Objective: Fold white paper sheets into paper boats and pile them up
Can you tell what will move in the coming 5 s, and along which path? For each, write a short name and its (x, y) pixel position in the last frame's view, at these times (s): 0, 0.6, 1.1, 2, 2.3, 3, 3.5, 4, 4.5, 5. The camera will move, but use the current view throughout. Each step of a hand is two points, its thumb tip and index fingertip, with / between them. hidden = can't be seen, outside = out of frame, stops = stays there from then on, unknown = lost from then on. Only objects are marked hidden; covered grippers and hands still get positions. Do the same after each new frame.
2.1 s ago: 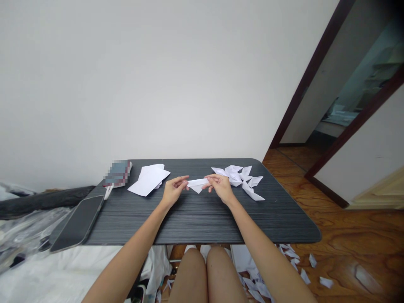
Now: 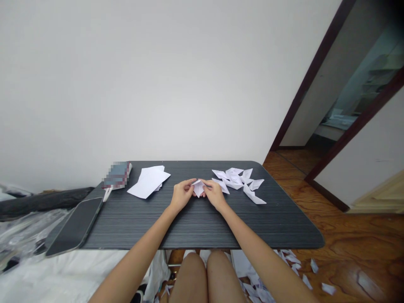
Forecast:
white folded paper boat: (198, 188) (198, 186) (197, 187) (199, 186) (201, 188) (196, 187) (197, 191) (199, 188) (199, 193) (198, 197)
left hand: (195, 187)/(197, 181) (199, 188)/(196, 182) (199, 188)/(200, 187) (199, 187)/(203, 188) (198, 187)/(201, 187) (193, 184)/(192, 184) (195, 185)/(197, 188) (195, 185)/(198, 186) (202, 200)/(201, 195) (196, 198)/(198, 199)
right hand: (202, 186)/(197, 181) (204, 187)/(197, 183) (203, 185)/(198, 183) (206, 182)/(202, 187) (204, 184)/(203, 188) (198, 192)/(199, 196) (200, 192)/(203, 198) (203, 187)/(205, 193) (204, 194)/(202, 188) (202, 197)/(199, 197)

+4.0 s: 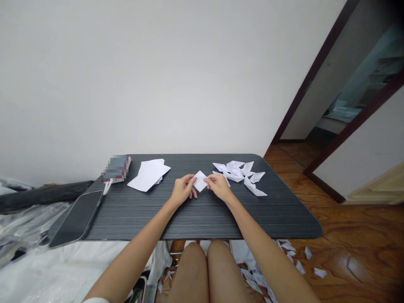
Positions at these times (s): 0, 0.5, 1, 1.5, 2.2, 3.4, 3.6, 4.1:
white folded paper boat: (200, 181) (200, 186) (199, 189) (197, 188) (199, 190) (196, 192) stops
left hand: (196, 178)/(199, 179) (203, 193)/(202, 187) (197, 190)/(199, 192) (192, 187)/(192, 189) (196, 191)/(196, 190) (190, 189)/(190, 188) (188, 189)/(191, 189) (192, 197)/(197, 191)
right hand: (204, 179)/(206, 185) (205, 187)/(203, 181) (203, 190)/(200, 189) (203, 185)/(203, 189) (204, 189)/(203, 190) (201, 189)/(204, 191) (205, 189)/(203, 187) (205, 197)/(195, 191)

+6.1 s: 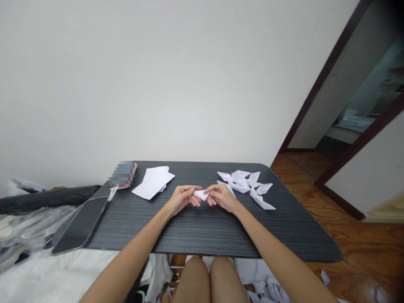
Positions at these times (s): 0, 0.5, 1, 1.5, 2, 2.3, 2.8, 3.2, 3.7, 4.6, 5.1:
left hand: (196, 189)/(202, 191) (199, 194)/(203, 197) (199, 192)/(200, 201) (202, 194)/(201, 202) (200, 191)/(204, 197) (204, 194)/(208, 193) (201, 193)/(201, 187) (201, 188)/(203, 185) (206, 197)/(199, 181) (208, 196)/(210, 207) (205, 193)/(208, 206)
right hand: (208, 194)/(205, 194) (207, 191)/(204, 190) (206, 189)/(205, 191) (202, 192)/(202, 194) (205, 189)/(204, 193) (204, 191)/(205, 185) (206, 193)/(199, 186) (206, 194)/(196, 184) (203, 192)/(202, 191) stops

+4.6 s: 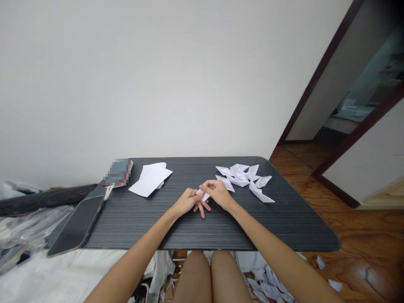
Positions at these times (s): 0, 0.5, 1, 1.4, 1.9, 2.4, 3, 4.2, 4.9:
white folded paper boat: (203, 194) (204, 192) (203, 190) (203, 191) (202, 190) (202, 192) (202, 191) (203, 185) (201, 187)
left hand: (206, 191)/(208, 203) (203, 189)/(207, 201) (202, 188)/(204, 189) (201, 187)/(204, 186) (197, 195)/(204, 187) (200, 196)/(207, 190) (201, 198)/(202, 193) (202, 190)/(200, 179) (203, 190)/(204, 192)
right hand: (201, 187)/(202, 191) (204, 182)/(201, 189) (202, 185)/(199, 184) (204, 186)/(203, 186) (209, 192)/(205, 189) (207, 196)/(201, 193) (207, 194)/(207, 194) (204, 189)/(205, 184) (204, 190)/(205, 186)

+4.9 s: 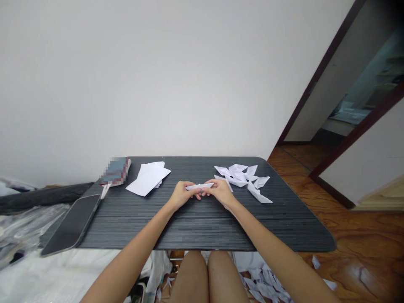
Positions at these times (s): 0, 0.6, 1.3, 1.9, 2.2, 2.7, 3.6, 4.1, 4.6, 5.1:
white folded paper boat: (199, 187) (200, 186) (200, 186) (245, 172) (237, 174) stops
white paper sheet: (148, 179) (148, 179) (148, 179) (148, 175) (150, 174) (176, 169) (194, 201) (206, 193) stops
left hand: (201, 189)/(202, 192) (193, 180)/(199, 188) (193, 186)/(196, 190) (159, 184)/(154, 181) (154, 184)/(153, 183) (168, 176)/(169, 174) (201, 174)/(201, 180) (196, 173)/(196, 177) (201, 175)/(203, 178) (204, 177)/(203, 173)
right hand: (202, 189)/(203, 186) (208, 180)/(207, 186) (209, 187)/(201, 182) (243, 171)/(237, 168) (246, 174)/(241, 174) (233, 174)/(228, 167) (208, 180)/(205, 175) (213, 189)/(209, 185) (211, 184)/(211, 186) (212, 181)/(212, 183)

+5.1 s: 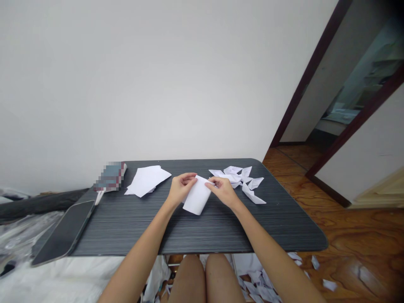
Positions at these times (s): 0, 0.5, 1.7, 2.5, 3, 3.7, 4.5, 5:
white paper sheet: (198, 195) (198, 195) (201, 192) (196, 181) (198, 193) (192, 181) (203, 186) (204, 185)
left hand: (197, 180)/(197, 176) (197, 180)/(199, 181) (194, 178)/(197, 183) (186, 172)/(190, 175) (200, 187)/(208, 184) (183, 173)/(187, 175) (194, 176)/(198, 182) (198, 178)/(201, 185)

